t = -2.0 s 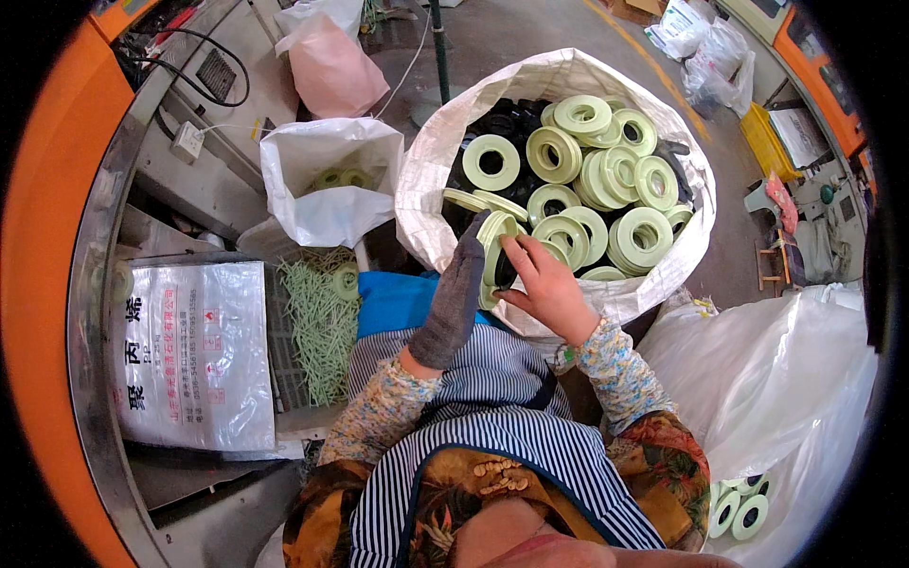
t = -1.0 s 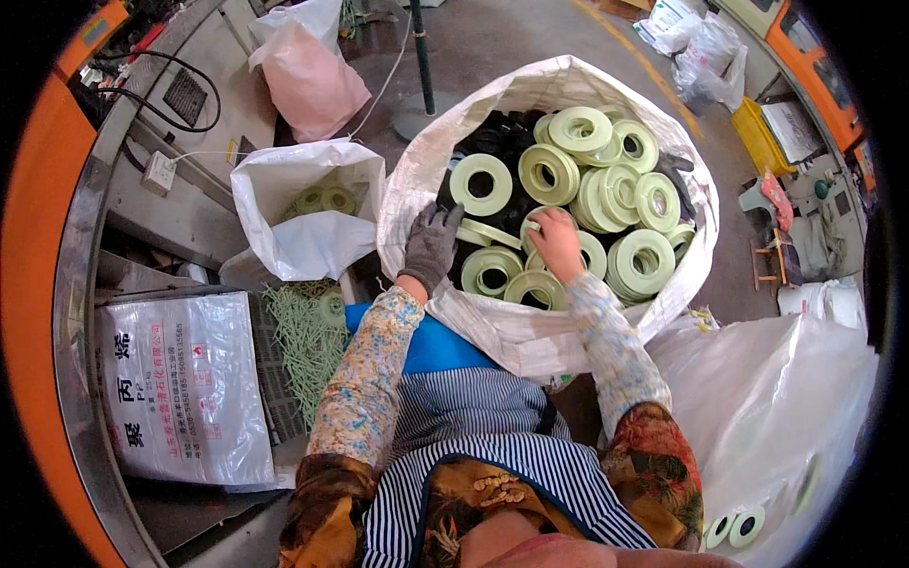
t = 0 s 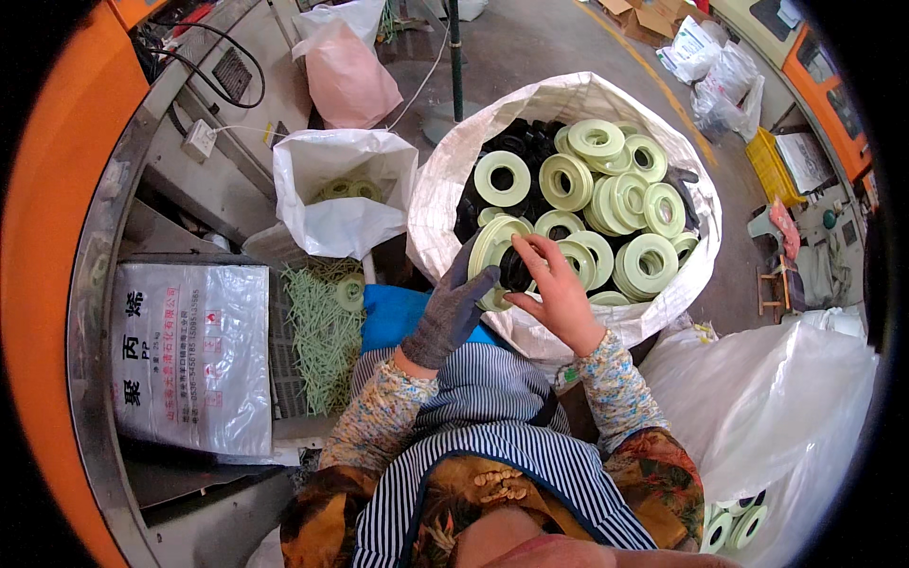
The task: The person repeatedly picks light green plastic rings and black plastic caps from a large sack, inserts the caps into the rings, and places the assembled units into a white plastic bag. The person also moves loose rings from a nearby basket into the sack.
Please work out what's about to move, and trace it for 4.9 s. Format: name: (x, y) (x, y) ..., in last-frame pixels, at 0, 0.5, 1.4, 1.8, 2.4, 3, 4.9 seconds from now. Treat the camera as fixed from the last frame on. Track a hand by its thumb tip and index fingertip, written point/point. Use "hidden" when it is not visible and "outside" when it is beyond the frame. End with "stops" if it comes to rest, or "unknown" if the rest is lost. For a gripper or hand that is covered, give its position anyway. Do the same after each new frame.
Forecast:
light green plastic ring: (498, 261) (525, 259) hidden hidden hidden hidden hidden
light green plastic ring: (491, 216) (491, 216) (503, 234) (501, 225) (514, 253) (543, 261) hidden
black plastic cap: hidden hidden hidden (515, 225) (530, 261) (554, 277) hidden
light green plastic ring: (501, 177) (501, 177) (501, 177) (501, 177) (501, 177) (501, 177) (496, 267)
left hand: (484, 296)/(502, 267) (510, 277)/(515, 249) (498, 239)/(490, 232) (495, 234)/(492, 220) (507, 269)/(497, 235) (518, 294)/(519, 263) (493, 287)/(490, 251)
right hand: (511, 297)/(519, 240) (535, 266)/(521, 267) (528, 222)/(526, 214) (518, 249)/(525, 235) (536, 286)/(523, 246) (564, 263)/(550, 247) (492, 297)/(505, 238)

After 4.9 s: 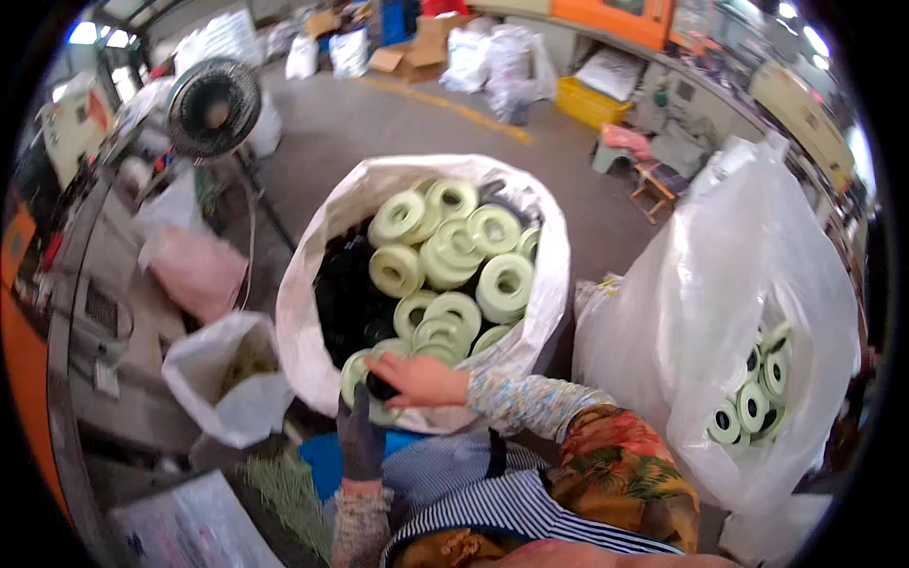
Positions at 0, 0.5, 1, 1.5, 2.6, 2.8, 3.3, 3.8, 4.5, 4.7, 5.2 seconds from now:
light green plastic ring: (369, 386) (384, 393) (429, 359) hidden hidden hidden hidden hidden hidden hidden hidden
black plastic cap: (381, 383) (398, 385) (430, 356) hidden hidden hidden hidden hidden hidden hidden hidden
light green plastic ring: (380, 366) (380, 366) (380, 366) (399, 362) (401, 367) (404, 365) (406, 373) (400, 371) (404, 382) stops
left hand: (384, 398)/(364, 371) (384, 415)/(371, 378) (411, 399)/(385, 369) (391, 367)/(368, 347) (408, 389)/(392, 362) (416, 388)/(399, 361) (400, 399)/(387, 368) (405, 386)/(389, 360) (409, 411)/(402, 374) (416, 395)/(390, 364) (405, 393)/(382, 362)
right hand: (390, 405)/(368, 355) (407, 407)/(384, 362) (458, 344)/(432, 344) (451, 314)/(438, 293) (437, 390)/(403, 351) (434, 391)/(415, 343) (432, 394)/(404, 361) (422, 396)/(423, 338) (444, 393)/(400, 362) (432, 405)/(413, 346) (435, 403)/(410, 359)

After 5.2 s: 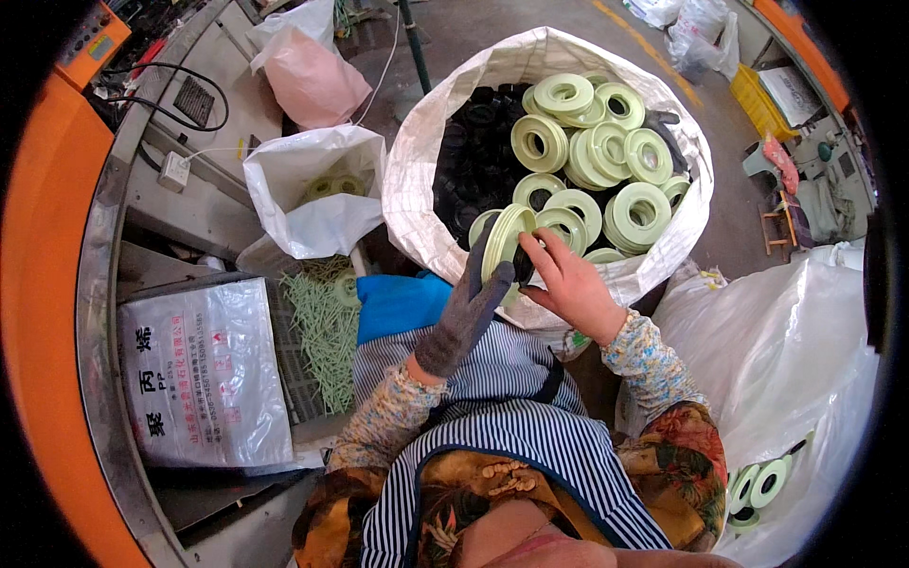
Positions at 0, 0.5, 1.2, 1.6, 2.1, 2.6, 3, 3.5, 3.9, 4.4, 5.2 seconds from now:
light green plastic ring: (507, 250) (792, 249) hidden hidden hidden hidden hidden hidden hidden hidden hidden
light green plastic ring: (486, 229) (486, 229) (501, 225) (470, 204) (474, 253) (477, 262) (501, 243) hidden hidden hidden hidden
black plastic cap: hidden hidden hidden (513, 215) (512, 252) (513, 258) (526, 249) hidden hidden hidden hidden
light green plastic ring: hidden hidden hidden hidden hidden hidden hidden (510, 242) (520, 253) (453, 200) (487, 223)
black plastic cap: hidden hidden hidden hidden hidden hidden hidden hidden hidden (497, 174) (511, 229)
left hand: (509, 263)/(495, 222) (484, 230)/(476, 204) (508, 243)/(495, 222) (477, 221)/(477, 201) (501, 260)/(489, 231) (483, 273)/(492, 240) (503, 263)/(494, 226) (506, 241)/(500, 225) (518, 252)/(527, 230) (446, 205)/(438, 190) (468, 232)/(472, 198)
right hand: (527, 289)/(527, 231) (743, 253)/(716, 216) (498, 171)/(499, 170) (524, 207)/(509, 189) (516, 273)/(503, 226) (522, 287)/(504, 234) (523, 243)/(521, 231) (776, 263)/(754, 209) (502, 194)/(494, 183) (498, 196)/(506, 182) (501, 235)/(507, 204)

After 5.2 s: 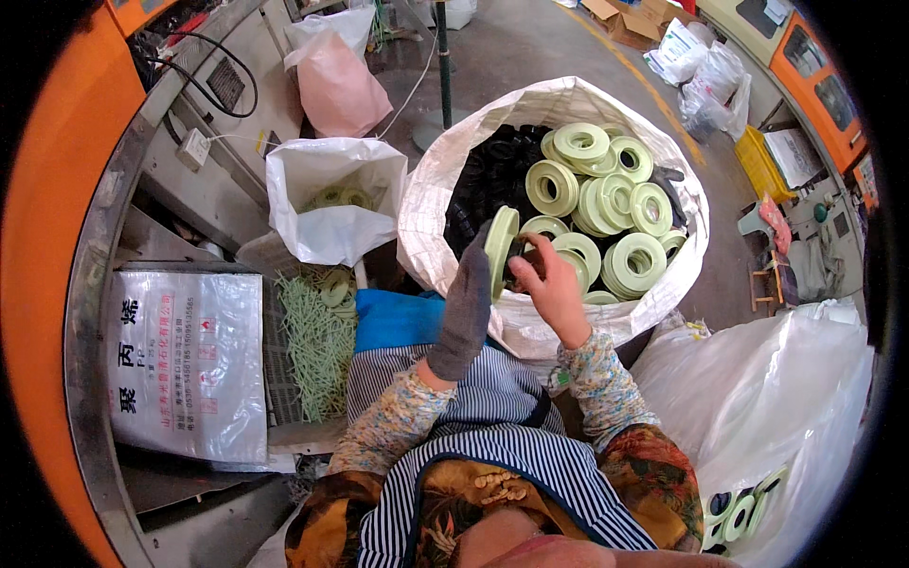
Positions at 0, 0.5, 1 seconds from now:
light green plastic ring: (500, 253) (719, 262) hidden
black plastic cap: (520, 261) (718, 254) hidden
left hand: (485, 258)/(490, 227) (511, 277)/(506, 255) (556, 301)/(546, 287)
right hand: (511, 265)/(518, 237) (735, 304)/(715, 258) (518, 241)/(515, 227)

